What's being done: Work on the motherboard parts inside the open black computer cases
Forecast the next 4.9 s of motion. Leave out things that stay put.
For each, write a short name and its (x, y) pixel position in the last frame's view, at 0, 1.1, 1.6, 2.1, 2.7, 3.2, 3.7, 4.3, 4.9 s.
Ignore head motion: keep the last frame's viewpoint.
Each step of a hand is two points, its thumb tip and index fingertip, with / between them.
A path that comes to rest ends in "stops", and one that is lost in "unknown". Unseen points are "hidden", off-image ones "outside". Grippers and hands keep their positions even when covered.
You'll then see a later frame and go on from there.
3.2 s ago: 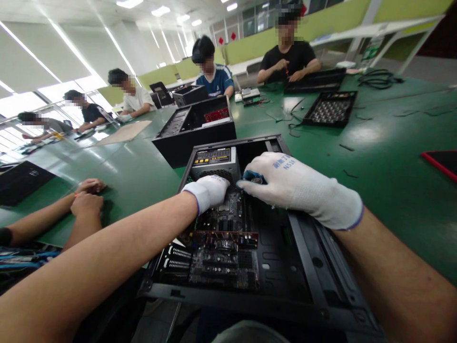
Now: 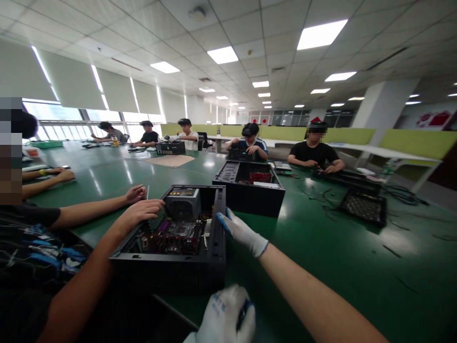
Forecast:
black computer case with dark motherboard: (175, 238) (135, 208) stops
black computer case with red graphics card: (248, 186) (249, 198) (263, 236) (265, 246) (275, 268) (275, 276) (281, 274) (288, 272) (293, 278)
left hand: (246, 310)/(248, 296) (237, 280)/(236, 280) (247, 306)/(246, 310) (263, 300)/(261, 288) (264, 308)/(254, 301) (261, 319)/(262, 300) (246, 278)/(247, 275) outside/(284, 322) outside
right hand: (219, 213)/(217, 206) (255, 208)/(261, 199) (279, 280)/(284, 259) (320, 301)/(327, 288) outside (377, 326)/(357, 314) (369, 330)/(361, 334) (362, 293)/(357, 294) (365, 303)/(372, 315)

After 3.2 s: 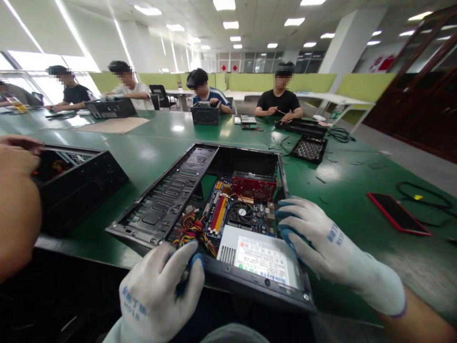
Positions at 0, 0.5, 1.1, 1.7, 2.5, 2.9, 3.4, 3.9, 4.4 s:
black computer case with red graphics card: (218, 219) (225, 216) (233, 213) (237, 217) (231, 222) (237, 228) (245, 229) (248, 230) (264, 234)
left hand: (194, 256)/(196, 242) (184, 228)/(188, 225) (211, 280)/(210, 254) (220, 310)/(212, 287) (126, 244)/(118, 235) (137, 210)/(130, 211) (153, 211)/(145, 204) (177, 200)/(177, 191) (197, 176)/(202, 174)
right hand: (287, 234)/(277, 230) (279, 239)/(275, 243) (282, 215)/(281, 216) (283, 222)/(289, 227) (286, 303)/(273, 254) (304, 309)/(318, 322) (324, 311)/(302, 242) (297, 333)/(298, 264) (255, 334)/(268, 310)

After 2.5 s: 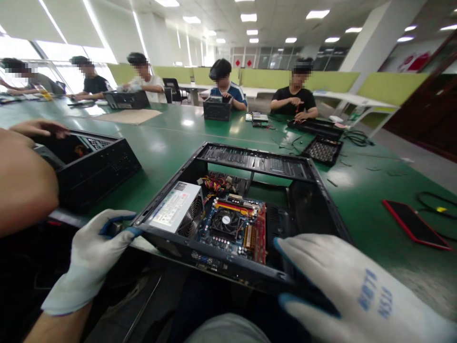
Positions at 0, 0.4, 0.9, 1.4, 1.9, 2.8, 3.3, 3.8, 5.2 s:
black computer case with red graphics card: (239, 214) (245, 219) (250, 222) (255, 224) (271, 228) (268, 234) stops
black CPU cooler fan: (226, 222) (226, 222) (226, 222) (226, 222) (226, 222) (236, 202) (261, 182) stops
left hand: (140, 225)/(133, 217) (150, 195)/(143, 196) (165, 198)/(158, 191) (188, 188)/(188, 180) (208, 167)/(212, 167) (207, 169)/(204, 175) (208, 169)/(203, 171) (245, 196)/(241, 191) (237, 215)/(243, 205)
right hand: (290, 294)/(280, 247) (308, 301)/(321, 316) (327, 307)/(310, 239) (299, 322)/(304, 259) (260, 317)/(272, 298) (238, 214)/(238, 194) (261, 191)/(267, 177) (258, 193)/(265, 180) (261, 195)/(259, 185)

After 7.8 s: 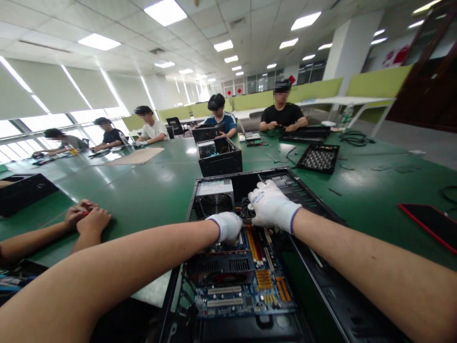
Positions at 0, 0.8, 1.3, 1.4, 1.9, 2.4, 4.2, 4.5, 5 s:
black computer case with red graphics card: (261, 262) (261, 262) (261, 262) (261, 262) (261, 262) (261, 262) (138, 229) (101, 210) (101, 210)
black CPU cooler fan: (249, 208) (252, 209) (250, 209) (250, 209) (249, 213) (242, 222) (138, 209) (138, 209) hidden
left hand: (235, 247)/(238, 232) (233, 250)/(239, 232) (233, 248)/(237, 232) (233, 248)/(237, 232) (228, 239)/(232, 234) (236, 232)/(230, 231) (187, 287)/(186, 284) (189, 265)/(189, 267) unknown
right hand: (250, 220)/(254, 206) (252, 221)/(254, 205) (250, 222)/(255, 206) (250, 222)/(255, 207) (251, 226)/(254, 208) (245, 236)/(247, 216) (187, 201)/(190, 194) (203, 182)/(206, 176) (212, 166)/(214, 160)

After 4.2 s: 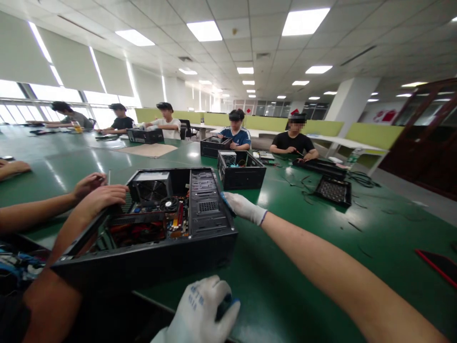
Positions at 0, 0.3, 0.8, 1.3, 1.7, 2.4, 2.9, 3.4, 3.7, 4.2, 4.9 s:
black computer case with red graphics card: (161, 227) (130, 197) stops
black computer case with green motherboard: (241, 170) (241, 170) (240, 170) (245, 177) (259, 206) (272, 245) (282, 280) (291, 301) stops
CPU cooler with light blue fan: (235, 168) (235, 168) (235, 168) (235, 168) (235, 168) (235, 168) (235, 168) (249, 253) (248, 250) (256, 249) (277, 228)
left hand: (231, 302)/(228, 299) (221, 277)/(219, 279) unknown
right hand: (220, 207)/(221, 201) (230, 190)/(232, 184) (236, 176)/(238, 171) (238, 183)/(241, 177) (251, 225)/(253, 215) (296, 296)/(294, 279) outside (286, 299)/(285, 279) (277, 279)/(272, 278) (285, 281)/(277, 279) (293, 240)/(293, 242)

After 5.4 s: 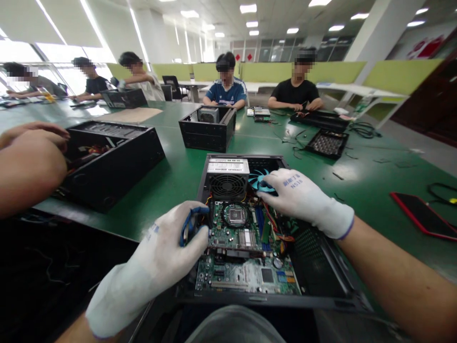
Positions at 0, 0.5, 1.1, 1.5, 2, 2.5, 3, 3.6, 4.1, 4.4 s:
left hand: (205, 226)/(205, 213) (235, 220)/(242, 207) (238, 218)/(242, 208) (238, 216)/(241, 206) (243, 213)/(239, 207) (238, 214)/(240, 207) (241, 215)/(240, 208) (240, 216)/(239, 208) (237, 215)/(237, 207) (236, 217)/(237, 207)

